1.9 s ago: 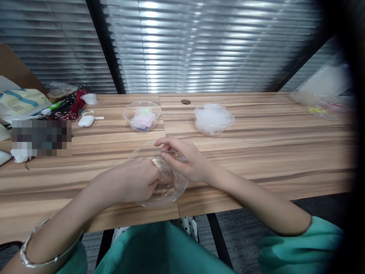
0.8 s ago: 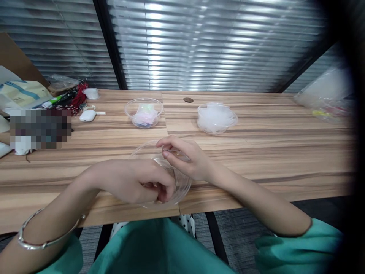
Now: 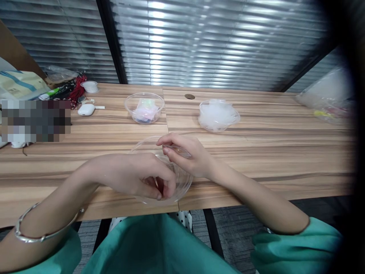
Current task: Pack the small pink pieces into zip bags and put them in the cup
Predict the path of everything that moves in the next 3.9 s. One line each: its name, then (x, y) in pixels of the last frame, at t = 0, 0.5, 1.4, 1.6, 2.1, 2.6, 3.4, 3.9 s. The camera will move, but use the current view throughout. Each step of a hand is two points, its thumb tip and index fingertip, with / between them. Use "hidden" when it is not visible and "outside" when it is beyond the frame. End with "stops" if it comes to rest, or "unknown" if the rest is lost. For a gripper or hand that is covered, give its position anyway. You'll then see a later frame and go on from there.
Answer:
small clear zip bag: (180, 158) (180, 158) (180, 152) (181, 151) (180, 151) (180, 152) (181, 150) (181, 148)
left hand: (158, 194)/(164, 203) (156, 192)/(162, 202) (173, 144)/(175, 142) (173, 144)/(176, 145) (173, 144)/(174, 142) (172, 146)/(176, 145) (157, 149)/(164, 162) (165, 175)/(166, 187)
right hand: (165, 150)/(158, 148) (165, 150)/(158, 149) (166, 147)/(162, 142) (167, 148)/(161, 137) (167, 148)/(160, 138) (168, 150)/(162, 144) (167, 141)/(164, 129) (169, 137)/(165, 129)

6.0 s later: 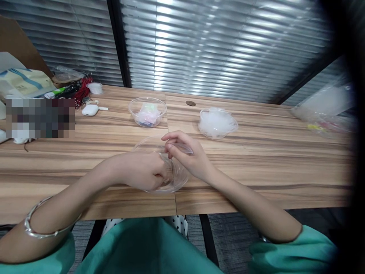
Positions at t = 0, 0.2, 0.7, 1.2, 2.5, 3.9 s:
left hand: (160, 178)/(158, 188) (156, 181)/(155, 190) (160, 173)/(163, 185) (157, 183)/(155, 194) (154, 189)/(157, 199) (158, 188)/(162, 198)
right hand: (168, 146)/(163, 141) (168, 147)/(163, 142) (168, 147)/(163, 143) (168, 147)/(162, 144) (167, 150)/(160, 147) (165, 153)/(164, 151)

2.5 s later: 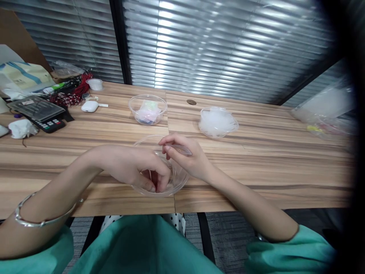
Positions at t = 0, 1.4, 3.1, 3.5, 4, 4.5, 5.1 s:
left hand: (153, 187)/(156, 196) (157, 186)/(161, 196) (158, 149)/(160, 161) (160, 171)/(157, 181) (154, 174)/(153, 186) (154, 160)/(156, 167) (155, 179)/(151, 188)
right hand: (167, 147)/(160, 145) (164, 151)/(164, 149) (168, 147)/(168, 147) (168, 146)/(166, 148) (167, 148)/(165, 150) (169, 147)/(165, 148) (168, 149)/(163, 151)

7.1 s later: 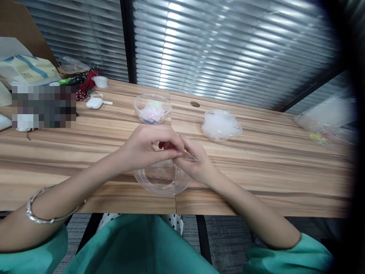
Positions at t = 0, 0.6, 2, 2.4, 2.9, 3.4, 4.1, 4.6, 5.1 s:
left hand: (180, 153)/(182, 154) (168, 151)/(173, 164) (157, 181)/(158, 192) (155, 183)/(157, 192) (155, 182)/(158, 193) (161, 183)/(164, 192) (180, 174)/(180, 183) (181, 149)/(186, 149) (182, 153)/(190, 157)
right hand: (172, 156)/(170, 154) (181, 138)/(179, 135) (173, 146)/(169, 145) (173, 148)/(167, 146) (173, 148)/(167, 147) (173, 149)/(167, 148) (171, 150)/(168, 148) (172, 152)/(169, 153) (174, 154)/(177, 157)

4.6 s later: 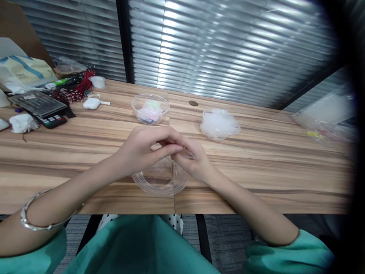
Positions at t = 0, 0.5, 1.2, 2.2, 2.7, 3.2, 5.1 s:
small clear zip bag: (184, 161) (183, 163) (182, 154) (179, 137) (177, 142) (178, 140) (172, 148)
left hand: (179, 148)/(184, 149) (180, 153)/(188, 156) (178, 142)/(179, 141) (170, 124)/(163, 130) (175, 132)/(166, 137) (174, 124)/(164, 131) unknown
right hand: (170, 152)/(167, 153) (172, 154)/(175, 156) (197, 133)/(173, 126) (191, 125)/(179, 128) (187, 136)/(176, 134) (195, 125)/(169, 138) (179, 133)/(172, 141)

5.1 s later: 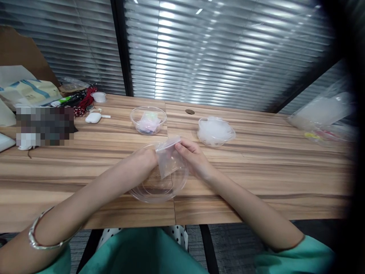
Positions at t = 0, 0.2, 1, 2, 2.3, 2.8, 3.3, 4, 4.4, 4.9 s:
small clear zip bag: (170, 158) (169, 158) (167, 160) (168, 161) (168, 158) (171, 155) (167, 159) (166, 164) (165, 164) (161, 147)
right hand: (175, 144)/(169, 151) (175, 145)/(169, 154) (172, 149)/(168, 155) (171, 150)/(166, 155) (174, 146)/(169, 152) (178, 139)/(171, 148) (177, 144)/(170, 153) (173, 150)/(169, 155) (173, 151)/(170, 154) (175, 156)/(175, 136)

